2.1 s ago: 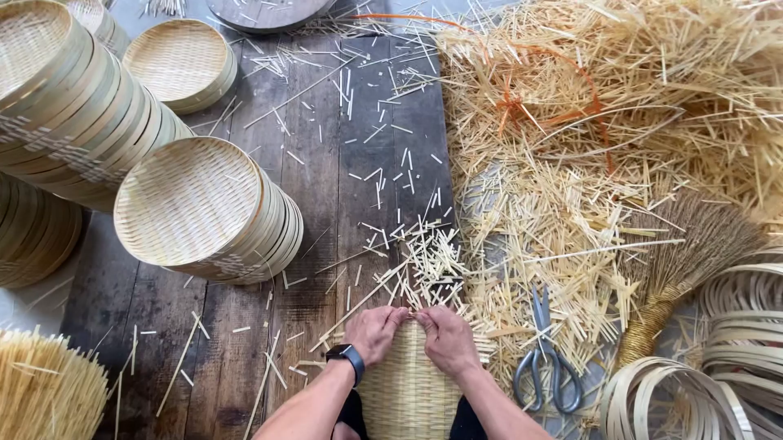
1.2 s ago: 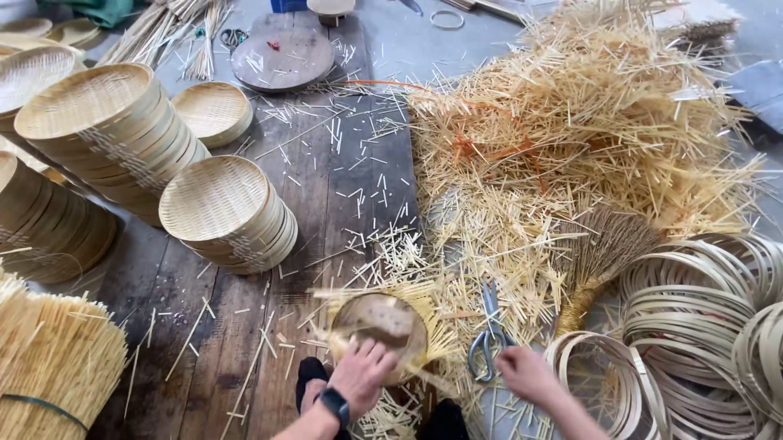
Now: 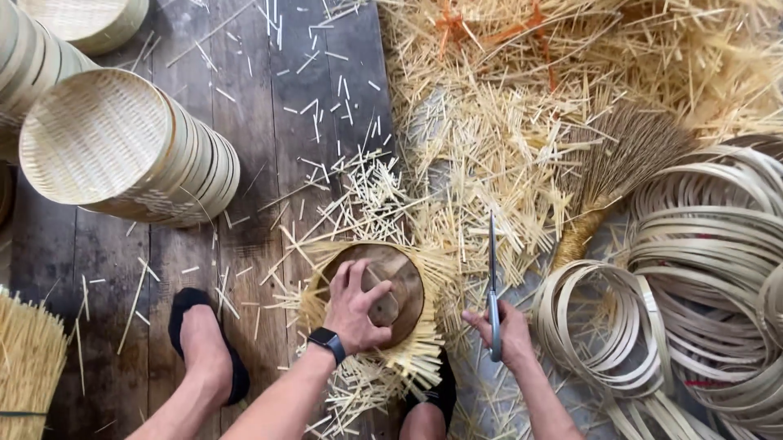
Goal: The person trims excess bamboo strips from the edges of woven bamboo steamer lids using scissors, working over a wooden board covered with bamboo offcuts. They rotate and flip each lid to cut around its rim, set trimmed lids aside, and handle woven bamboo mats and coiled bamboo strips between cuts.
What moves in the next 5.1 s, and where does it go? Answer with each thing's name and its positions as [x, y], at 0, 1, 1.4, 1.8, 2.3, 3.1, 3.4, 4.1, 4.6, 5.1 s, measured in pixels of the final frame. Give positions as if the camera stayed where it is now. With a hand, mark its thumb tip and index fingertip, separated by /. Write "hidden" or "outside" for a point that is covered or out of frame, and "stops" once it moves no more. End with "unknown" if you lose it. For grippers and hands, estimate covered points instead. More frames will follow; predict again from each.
grey-handled scissors: [493, 293] [476, 285] [436, 311] [463, 306] [442, 298] [456, 293] [441, 292] [428, 286] [438, 299] [446, 295]
round wooden mold with handle: [377, 293] [378, 300] [379, 299] [376, 296] [376, 306] [373, 309] [365, 309] stops
round woven bamboo lid: [374, 299] [373, 301] [374, 302] [372, 298] [372, 306] [365, 310] [359, 309] [361, 310] [357, 312] [363, 307]
left hand: [384, 332]/[388, 288] [381, 328]/[385, 268] [382, 331]/[390, 271] [384, 320]/[361, 265] [383, 326]/[357, 272] [365, 334]/[378, 279] [358, 335]/[375, 286] [386, 341]/[386, 311] [386, 336]/[384, 308] [370, 333]/[355, 274]
right hand: [466, 315]/[484, 319] [449, 313]/[460, 311] [418, 324]/[435, 333] [454, 327]/[481, 332] [451, 310]/[470, 303] [466, 302]/[482, 295] [465, 298]/[470, 295] [434, 298]/[460, 290] [460, 300]/[472, 300] [463, 301]/[476, 303]

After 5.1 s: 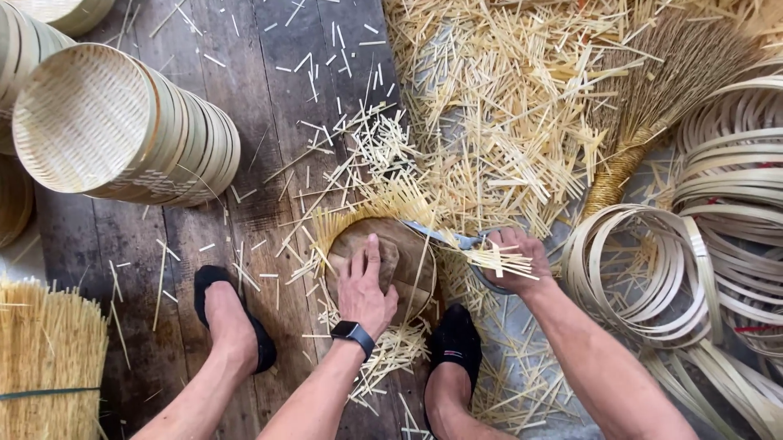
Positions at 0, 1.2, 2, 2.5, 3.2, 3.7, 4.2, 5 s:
grey-handled scissors: [465, 243] [475, 255] [469, 252] [465, 258] [519, 314] [494, 201] [502, 237] [502, 237]
round wooden mold with handle: [382, 269] [380, 269] [380, 279] [378, 284] [372, 270] [385, 266] [409, 292] [412, 288]
round woven bamboo lid: [379, 264] [380, 269] [380, 279] [378, 284] [370, 270] [385, 266] [409, 292] [412, 288]
heap of bamboo offcuts: [499, 147] [499, 147] [499, 147] [499, 147] [499, 147] [525, 80] [519, 121] [519, 121]
left hand: [390, 289]/[367, 231] [416, 295]/[393, 255] [395, 319]/[401, 288] [375, 332]/[393, 303] [391, 293]/[364, 246] [385, 261]/[349, 249] [398, 230]/[390, 234] [364, 282]/[360, 280]
right hand: [483, 248]/[497, 249] [492, 248]/[500, 245] [483, 251]/[490, 250] [480, 261]/[486, 258] [530, 333]/[536, 307] [492, 223]/[516, 228] [440, 255]/[443, 249] [464, 293]/[462, 290]

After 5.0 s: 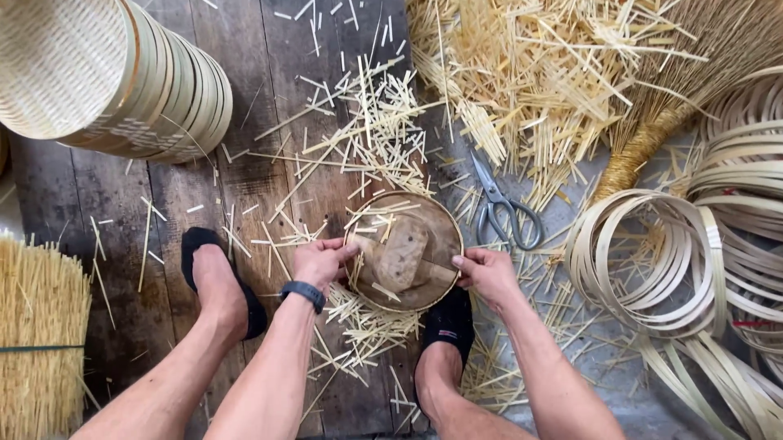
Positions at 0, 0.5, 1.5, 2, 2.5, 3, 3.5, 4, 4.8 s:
round wooden mold with handle: [403, 252] [397, 228] [435, 259] [442, 271] [500, 266] [509, 260] [502, 263] [405, 241] [387, 215]
round woven bamboo lid: [403, 252] [397, 228] [414, 245] [398, 248] [380, 242] [84, 38] [43, 60] [31, 85] [31, 85]
left hand: [354, 243]/[349, 240] [369, 264]/[376, 263] [410, 245]/[406, 222] [356, 219]/[367, 223] [345, 295]/[353, 265] [129, 123]/[151, 119] [102, 137]/[115, 116] [341, 249]/[339, 232] [202, 262]/[218, 272]
right hand: [455, 259]/[453, 257] [439, 264]/[432, 265] [433, 269]/[442, 241] [453, 276]/[446, 246] [529, 278]/[506, 264] [533, 271]/[514, 257] [523, 270]/[514, 247] [456, 232]/[431, 222] [449, 243]/[444, 240]

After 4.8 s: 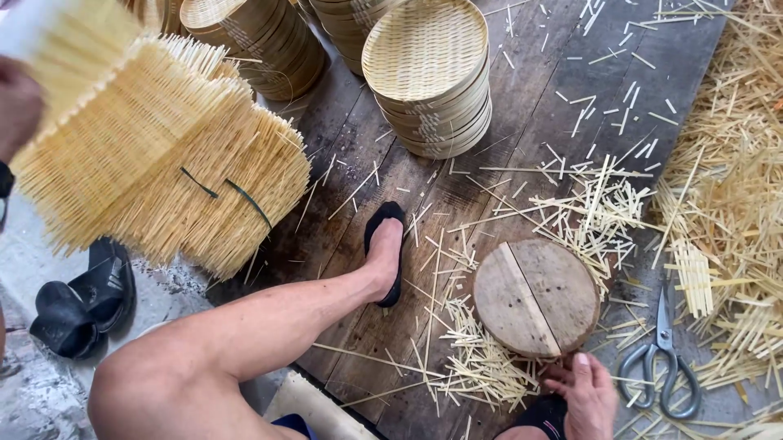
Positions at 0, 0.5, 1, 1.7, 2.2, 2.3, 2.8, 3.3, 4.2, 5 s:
woven bamboo mat: [67, 61] [529, 317] [532, 317] [528, 305] [533, 308] [538, 310] [540, 322] stops
thin bamboo hoop: hidden hidden hidden hidden outside outside [621, 361] [561, 374] [534, 321] [533, 324]
left hand: [393, 230]/[392, 244] [498, 378]/[520, 365] [475, 290]/[472, 284] [492, 360]/[535, 326] [497, 364]/[541, 329] [532, 358]/[548, 313] [553, 267]/[558, 286] [546, 277]/[522, 291] [490, 282]/[498, 267] [484, 289]/[485, 279]
right hand: [581, 357]/[572, 352] [624, 377]/[594, 358] [580, 366]/[584, 356] [615, 384]/[634, 381] outside outside outside [667, 357]/[672, 412] [598, 355]/[606, 345] [597, 353]/[606, 352]

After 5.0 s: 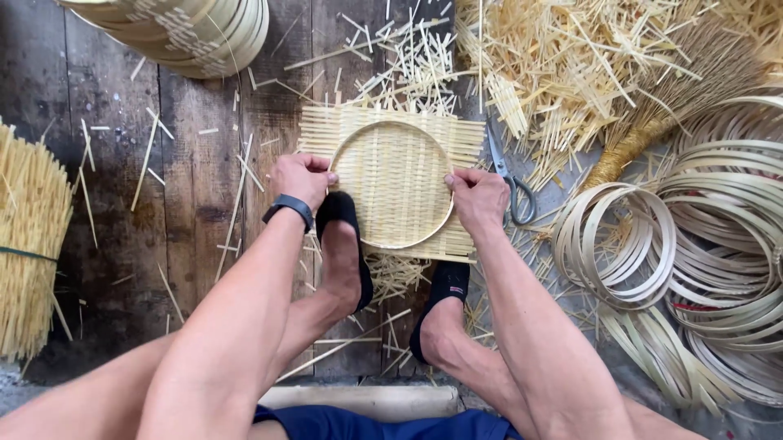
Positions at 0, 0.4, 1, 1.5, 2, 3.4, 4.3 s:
grey-handled scissors: [504, 175] [504, 175] [504, 175] [504, 175] [504, 175] [508, 183] [477, 187]
woven bamboo mat: [390, 183] [390, 183] [389, 140] [373, 157] [373, 176] [391, 168] [397, 166]
thin bamboo hoop: [390, 183] [392, 185] [394, 148] [375, 166] [374, 183] [389, 171] [396, 173]
left hand: [332, 175]/[328, 165] [332, 178]/[331, 163] [389, 100]/[390, 78] [383, 107]/[381, 113] [375, 109]/[365, 129] [383, 193]/[418, 178] [404, 195]/[391, 136]
right hand: [449, 178]/[455, 172] [450, 179]/[455, 172] [353, 224]/[366, 164] [387, 149]/[383, 128] [422, 102]/[416, 108] [479, 204]/[486, 209] [467, 206]/[497, 196]

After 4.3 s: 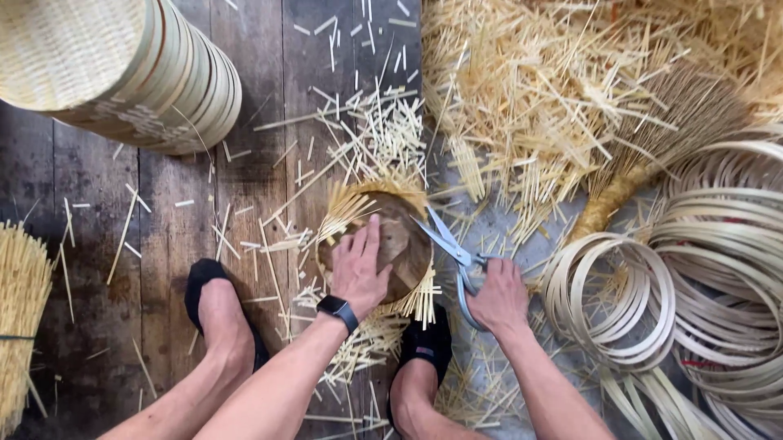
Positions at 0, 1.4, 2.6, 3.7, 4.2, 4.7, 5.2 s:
grey-handled scissors: [464, 259] [457, 230] [453, 233] [455, 233] [445, 232] stops
round wooden mold with handle: [383, 248] [383, 254] [382, 263] [367, 247] [372, 254] stops
left hand: [388, 269]/[371, 213] [361, 282]/[403, 241] [395, 285]/[363, 225] [403, 279]/[390, 246] [390, 294]/[395, 265] [389, 287]/[399, 246] [380, 281]/[395, 223]
right hand: [454, 278]/[486, 267] [485, 240]/[492, 241] [458, 249]/[487, 235] [470, 241]/[489, 243] [463, 241]/[484, 235] [460, 241]/[484, 237] [475, 249]/[484, 244]

